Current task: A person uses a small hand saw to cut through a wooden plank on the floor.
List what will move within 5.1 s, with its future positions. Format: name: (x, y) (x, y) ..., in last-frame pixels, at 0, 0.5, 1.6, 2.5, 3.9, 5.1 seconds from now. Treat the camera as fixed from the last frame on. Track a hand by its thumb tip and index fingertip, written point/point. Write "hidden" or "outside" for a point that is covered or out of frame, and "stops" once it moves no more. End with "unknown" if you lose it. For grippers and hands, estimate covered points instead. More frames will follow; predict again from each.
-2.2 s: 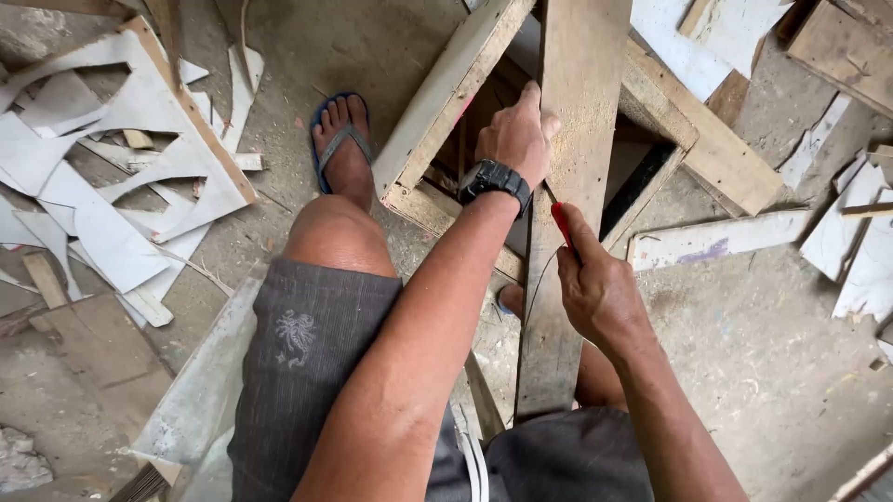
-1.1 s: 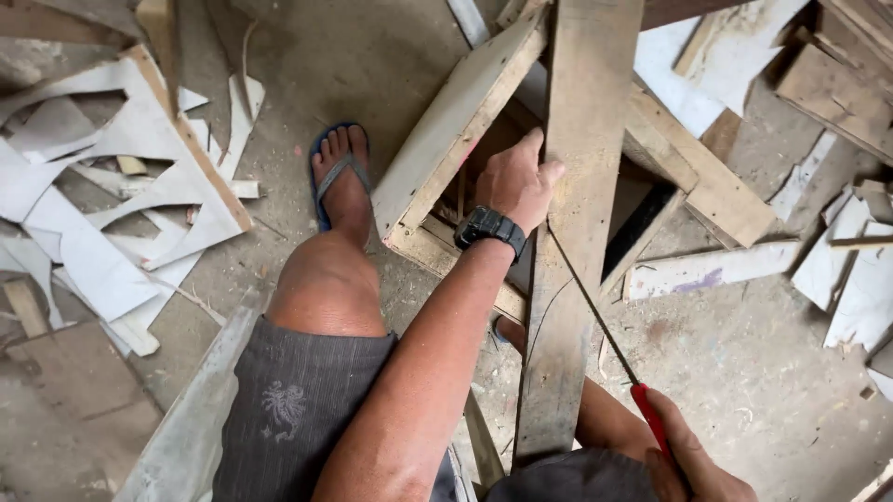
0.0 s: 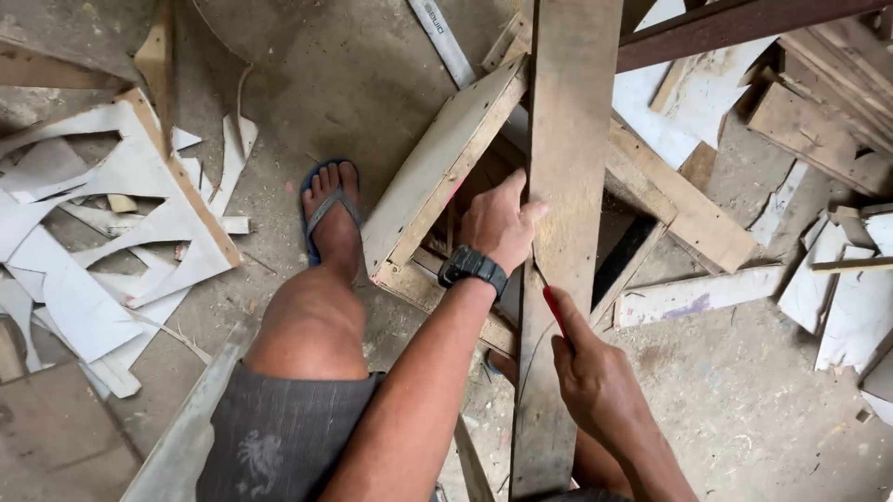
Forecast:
small hand saw with red handle: (544, 286) (558, 299) (623, 408) (559, 314) (543, 272) (543, 287)
right hand: (556, 341)/(552, 287) (573, 355)/(566, 303) (629, 448)/(622, 388) (569, 367)/(568, 316) (553, 321)/(545, 266) (548, 337)/(549, 284)

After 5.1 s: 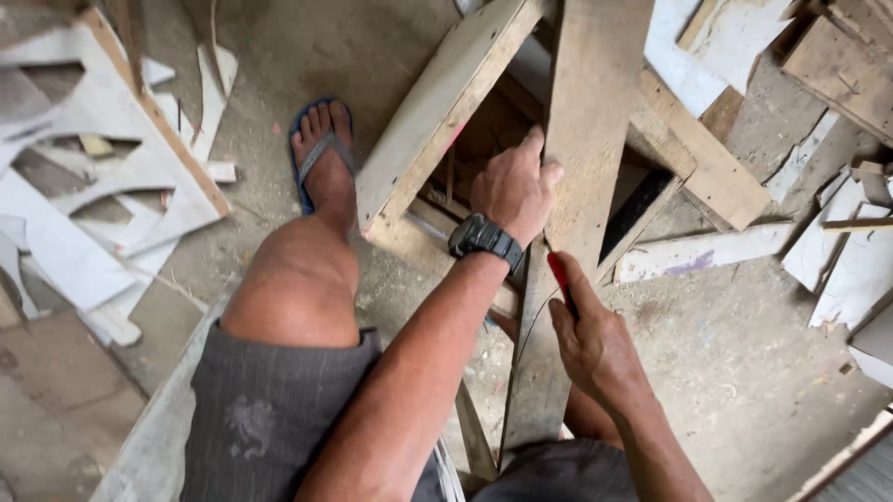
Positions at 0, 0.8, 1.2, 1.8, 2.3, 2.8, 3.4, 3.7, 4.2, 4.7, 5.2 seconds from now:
small hand saw with red handle: (551, 254) (598, 348) (555, 233) (558, 230) (605, 316) (558, 255) (620, 365) (558, 243) (634, 380) (566, 251) (563, 248)
long wooden plank with curved line: (578, 209) (574, 213) (582, 205) (585, 197) (578, 204) (582, 214) (577, 209) (577, 204) (576, 212) (594, 195) (588, 212)
left hand: (557, 164)/(540, 130) (551, 183)/(528, 200) (562, 180)/(534, 196) (568, 176)/(537, 192) (553, 164)/(526, 190) (558, 189)/(534, 212) (552, 175)/(531, 197) (556, 169)/(528, 191) (553, 177)/(532, 201) (569, 189)/(550, 204) (567, 193)/(544, 184)
right hand: (555, 309)/(557, 251) (612, 431)/(612, 368) (565, 288)/(560, 230) (566, 283)/(559, 226) (628, 387)/(622, 323) (570, 307)/(566, 254) (637, 452)/(646, 387) (571, 294)/(566, 241) (656, 468)/(654, 403) (567, 301)/(571, 246) (573, 291)/(569, 236)

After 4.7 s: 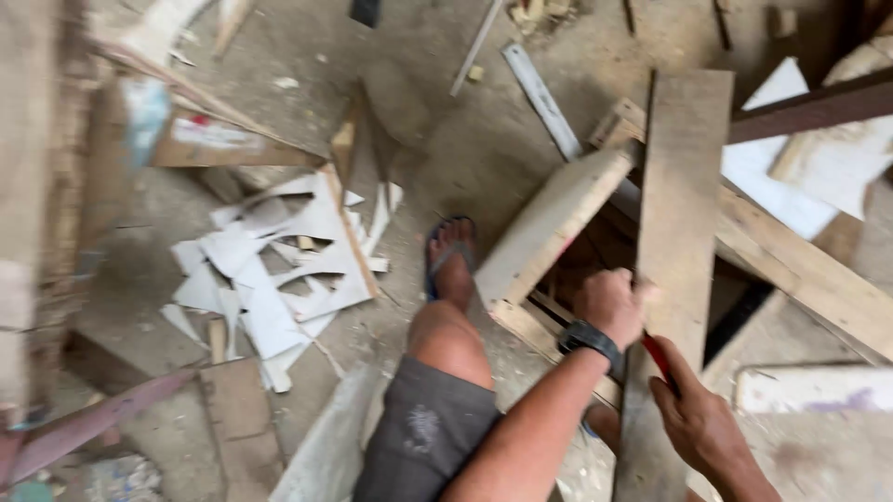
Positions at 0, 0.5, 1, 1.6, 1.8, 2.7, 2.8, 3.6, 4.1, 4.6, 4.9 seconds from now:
small hand saw with red handle: (647, 339) (644, 334) (729, 466) (723, 450) (686, 398) (673, 388) (681, 390) (701, 414) (651, 325) (644, 319) (707, 409)
long wooden plank with curved line: (673, 293) (669, 308) (670, 306) (670, 309) (673, 308) (673, 313) (678, 311) (664, 297) (666, 295) stops
left hand: (649, 286)/(632, 298) (648, 290)/(627, 282) (638, 279)/(625, 280) (641, 281)/(626, 290) (643, 282)/(630, 286) (644, 284)/(627, 287) (652, 284)/(631, 287) (634, 258)/(622, 257) (640, 264)/(627, 268) (641, 260)/(627, 263) (644, 265)/(625, 273)
right hand: (650, 385)/(653, 336) (654, 373)/(650, 325) outside/(755, 488) outside/(747, 470) (710, 455)/(697, 397) (684, 448)/(682, 398) (690, 458)/(691, 401) (725, 488)/(715, 427) (668, 374)/(659, 325) (668, 369)/(649, 316) (738, 492)/(727, 423)

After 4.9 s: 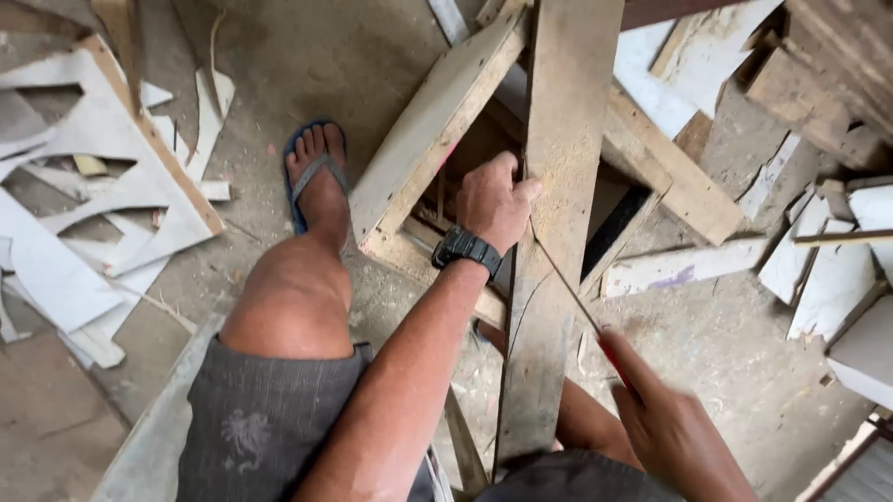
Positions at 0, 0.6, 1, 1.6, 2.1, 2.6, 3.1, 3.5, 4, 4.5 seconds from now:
small hand saw with red handle: (593, 323) (585, 312) (549, 261) (546, 261) (547, 253) (527, 220) (588, 358) (534, 241) (539, 249) (579, 358)
long wooden plank with curved line: (561, 213) (561, 212) (560, 219) (556, 212) (543, 214) (540, 202) (547, 204) (547, 192) (547, 203) (533, 210)
left hand: (534, 180)/(515, 191) (532, 187)/(516, 197) (532, 187)/(517, 197) (527, 177)/(505, 160) (511, 247)/(496, 258) (493, 209)/(486, 219) (503, 218)/(486, 230) (502, 222)/(490, 234) (502, 222)/(489, 229) (492, 218)/(478, 228)
right hand: (618, 396)/(609, 334) (607, 379)/(598, 319) (570, 305)/(557, 262) (557, 314)/(554, 256) (559, 309)/(554, 249) (524, 280)/(528, 216) (608, 444)/(609, 388) (548, 313)/(547, 254) (549, 301)/(534, 239) (594, 436)/(594, 376)

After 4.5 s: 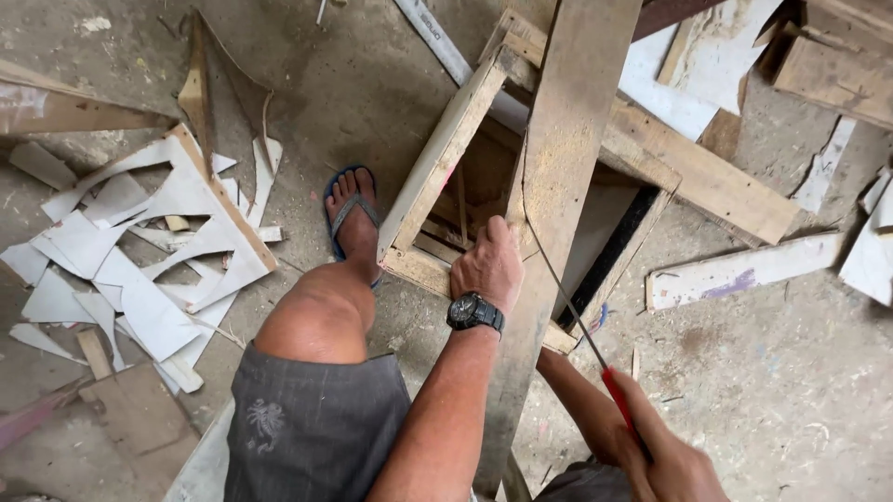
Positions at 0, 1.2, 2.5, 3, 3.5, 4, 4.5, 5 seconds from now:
small hand saw with red handle: (599, 356) (567, 316) (545, 268) (532, 254) (577, 374) (553, 271) (541, 259) (565, 369)
long wooden plank with curved line: (548, 216) (538, 224) (530, 211) (525, 212) (528, 217) (543, 216) (540, 215) (532, 219)
left hand: (508, 227)/(498, 238) (504, 234)/(491, 241) (492, 229)/(482, 232) (489, 224)/(475, 228) (493, 222)/(481, 229) (504, 227)/(491, 232) (502, 228)/(489, 230) (497, 230)/(483, 236)
right hand: (618, 436)/(615, 374) (585, 404)/(584, 336) (551, 332)/(548, 267) (547, 307)/(542, 260) (599, 457)/(602, 397) (560, 332)/(564, 276) (556, 311)/(551, 262) (587, 449)/(582, 389)

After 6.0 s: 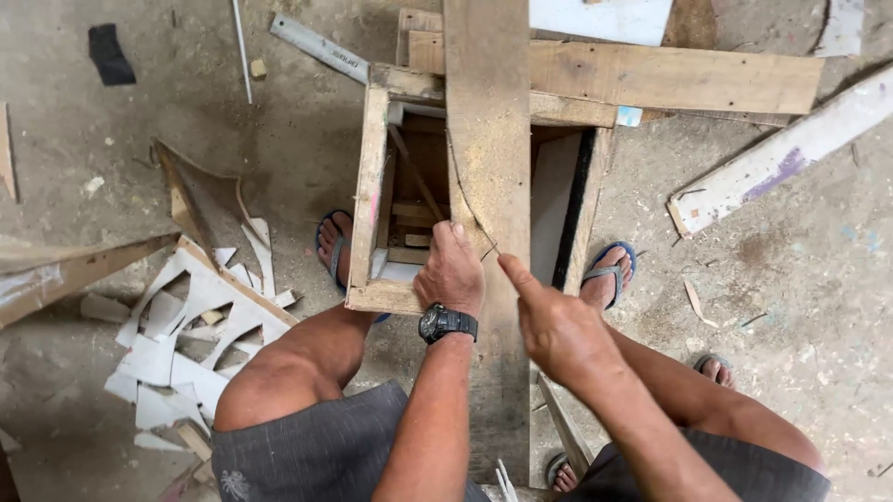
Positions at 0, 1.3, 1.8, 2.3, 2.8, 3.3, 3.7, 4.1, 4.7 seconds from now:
small hand saw with red handle: (497, 251) (489, 234) (566, 339) (518, 271) (491, 234) (548, 310) (511, 260) (533, 276) (568, 325)
long wooden plank with curved line: (491, 198) (494, 196) (496, 202) (498, 201) (495, 197) (497, 198) (502, 195) (506, 196) (510, 194)
left hand: (454, 228)/(453, 237) (460, 228)/(457, 235) (462, 228)/(458, 233) (459, 226)/(454, 233) (460, 225)/(456, 232) (461, 227)/(458, 231) (469, 225)/(464, 233) (471, 222)/(466, 231) (472, 219)/(469, 226)
right hand: (518, 291)/(512, 247) (519, 279)/(503, 234) (615, 419)/(589, 351) (574, 369)/(552, 312) (528, 288)/(512, 229) (589, 381)/(571, 319) (541, 325)/(524, 265) (565, 336)/(547, 280) (610, 402)/(598, 337)

